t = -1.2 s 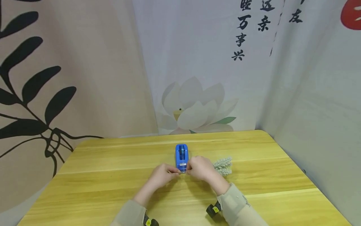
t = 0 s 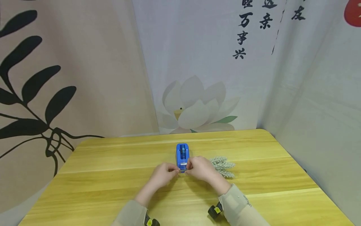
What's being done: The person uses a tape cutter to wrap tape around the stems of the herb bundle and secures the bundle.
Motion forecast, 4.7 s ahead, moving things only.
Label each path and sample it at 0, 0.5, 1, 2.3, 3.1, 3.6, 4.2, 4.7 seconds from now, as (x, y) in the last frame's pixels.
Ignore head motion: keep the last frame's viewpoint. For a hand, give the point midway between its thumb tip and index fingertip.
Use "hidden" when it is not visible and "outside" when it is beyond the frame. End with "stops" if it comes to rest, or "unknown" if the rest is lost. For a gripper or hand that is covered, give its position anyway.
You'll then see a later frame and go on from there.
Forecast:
left hand: (176, 172) (176, 171) (176, 173) (174, 149) (175, 151) (173, 151) (173, 165) (174, 169)

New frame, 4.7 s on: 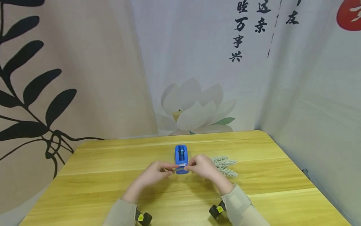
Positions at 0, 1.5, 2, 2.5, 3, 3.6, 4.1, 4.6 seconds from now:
pale green herb bundle: (222, 168) (221, 168) (221, 168) (222, 167) (222, 168) (222, 168) (224, 165) (229, 168)

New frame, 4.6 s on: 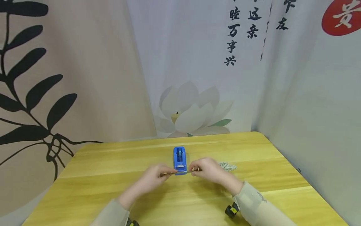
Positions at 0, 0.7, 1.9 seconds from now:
left hand: (170, 174) (170, 182) (168, 186)
right hand: (187, 172) (188, 181) (187, 183)

